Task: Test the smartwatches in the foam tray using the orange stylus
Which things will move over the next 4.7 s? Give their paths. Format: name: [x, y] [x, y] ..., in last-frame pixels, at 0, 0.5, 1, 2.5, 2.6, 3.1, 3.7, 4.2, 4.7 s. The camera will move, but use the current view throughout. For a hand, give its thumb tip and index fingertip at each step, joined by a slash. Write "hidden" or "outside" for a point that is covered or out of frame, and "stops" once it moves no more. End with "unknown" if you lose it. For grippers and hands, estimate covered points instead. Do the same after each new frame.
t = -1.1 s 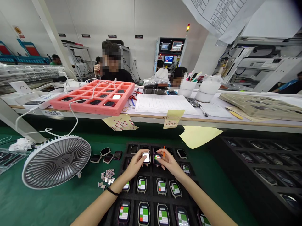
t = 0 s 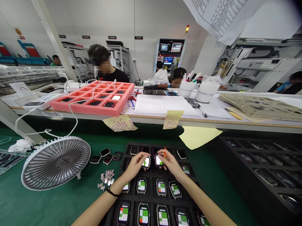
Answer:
left hand: [148, 156]/[151, 157] [150, 159]/[149, 153] [147, 155]/[149, 152] [147, 155]/[148, 156] [146, 154]/[148, 157] [146, 155]/[148, 150] [150, 159]/[149, 150] [151, 161]/[150, 150] [152, 166]/[151, 153]
right hand: [158, 155]/[157, 154] [156, 160]/[157, 153] [156, 158]/[157, 154] [155, 161]/[156, 155] [156, 159]/[156, 155] [158, 156]/[156, 153] stops

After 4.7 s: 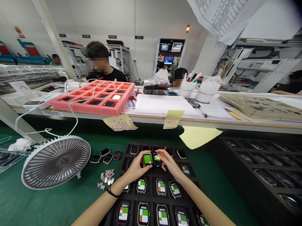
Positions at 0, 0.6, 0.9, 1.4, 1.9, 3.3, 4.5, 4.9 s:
orange stylus: [163, 152] [162, 153] [161, 154] [161, 154] [156, 157] [168, 158] [173, 161] [173, 161]
silver smartwatch: [147, 159] [149, 161] [149, 162] [148, 165] [149, 168] [149, 166] stops
purple smartwatch: [157, 159] [156, 161] [156, 161] [153, 162] stops
left hand: [152, 166]/[151, 152] [152, 166]/[154, 154] [153, 167]/[154, 154] [148, 169]/[155, 157] [152, 172]/[157, 159] [154, 172]/[155, 158] stops
right hand: [158, 154]/[155, 152] [151, 165]/[152, 154] [152, 164]/[152, 154] [152, 165]/[150, 153] [153, 170]/[149, 163] [166, 154]/[159, 161] [168, 157]/[159, 161] [168, 157]/[159, 161]

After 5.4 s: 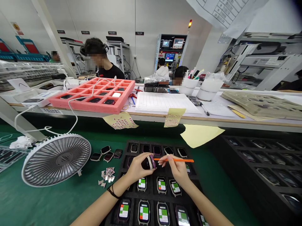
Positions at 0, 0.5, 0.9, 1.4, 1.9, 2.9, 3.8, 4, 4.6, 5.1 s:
orange stylus: [174, 160] [171, 162] [172, 162] [171, 163] [172, 162] [172, 162] [172, 164] [171, 164] [166, 158] [166, 159]
purple smartwatch: [153, 162] [154, 163] [154, 164] [154, 163] [154, 164] [154, 164] [154, 164] [154, 164] [157, 159] [159, 165]
right hand: [167, 156]/[159, 161] [164, 158]/[156, 162] [166, 158]/[157, 163] [165, 159]/[157, 164] [166, 158]/[157, 163] [165, 158]/[157, 164] [165, 159]/[157, 167] [165, 160]/[158, 168] [155, 163]/[164, 162] [158, 159]/[165, 163]

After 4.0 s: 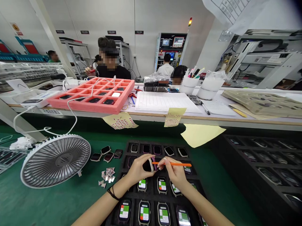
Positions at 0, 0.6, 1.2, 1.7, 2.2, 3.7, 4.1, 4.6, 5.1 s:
orange stylus: [172, 164] [166, 158] [166, 159] [189, 162] [188, 163] [168, 153] stops
purple smartwatch: [154, 164] [157, 159] [160, 165] stops
silver smartwatch: hidden hidden [127, 183] [128, 183] [126, 186] [147, 162] [147, 163] [147, 161] [146, 158]
purple smartwatch: [187, 169] [187, 169] [187, 169] [186, 166] [185, 167] [159, 154] stops
left hand: [154, 171]/[156, 157] [156, 168]/[155, 152] [148, 168]/[149, 158] [129, 175]/[127, 176] [126, 179]/[129, 182] [149, 159]/[151, 154] [149, 159]/[152, 154] [151, 162]/[151, 153] [152, 166]/[149, 151]
right hand: [165, 160]/[159, 169] [155, 163]/[164, 162] [159, 159]/[166, 163] [186, 161]/[184, 164] [184, 160]/[180, 163] [161, 154]/[158, 150] stops

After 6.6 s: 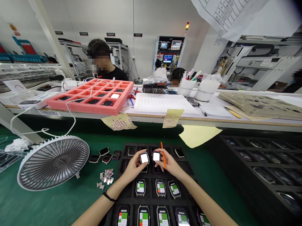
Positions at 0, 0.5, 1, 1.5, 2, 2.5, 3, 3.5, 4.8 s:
silver smartwatch: [144, 158] [144, 165] [145, 162] [146, 159] [143, 163] [144, 160] [145, 160] [143, 161] [144, 163]
left hand: [148, 161]/[147, 151] [146, 157]/[149, 158] [147, 159]/[149, 154] [147, 160]/[148, 151] [145, 156]/[147, 158] [148, 162]/[147, 154] [147, 158]/[148, 152] [145, 156]/[147, 155] [146, 158]/[148, 156]
right hand: [155, 160]/[155, 152] [158, 154]/[157, 156] [158, 155]/[157, 155] [156, 159]/[156, 153] [159, 154]/[157, 154] [160, 153]/[157, 154] [156, 158]/[155, 152] [157, 157]/[156, 153] [157, 155]/[159, 154]

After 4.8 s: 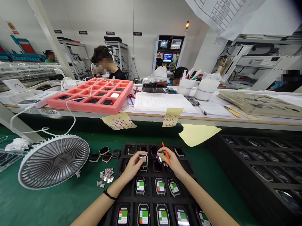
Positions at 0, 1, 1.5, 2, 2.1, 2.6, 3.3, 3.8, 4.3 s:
orange stylus: [166, 152] [164, 153] [164, 152] [162, 152] [161, 154] [159, 157] [156, 159] [157, 164] [162, 168]
silver smartwatch: [143, 161] [143, 161] [143, 162] [143, 157] [144, 158] [146, 161] [147, 165] [147, 167] [147, 170]
purple smartwatch: [161, 157] [160, 157] [159, 155] [157, 156] [156, 157] [154, 160] [152, 162] [153, 164] [154, 166]
left hand: [146, 157]/[148, 155] [146, 157]/[148, 155] [146, 157]/[148, 155] [149, 163]/[147, 150] [149, 164]/[147, 151] [150, 167]/[150, 153] [148, 170]/[153, 159] [151, 172]/[153, 159] [152, 174]/[155, 162]
right hand: [157, 154]/[158, 153] [158, 152]/[156, 153] [156, 158]/[157, 151] [158, 154]/[155, 150] [158, 153]/[154, 151] [156, 155]/[151, 154] [152, 160]/[148, 157] [151, 167]/[146, 160] [151, 171]/[148, 164]

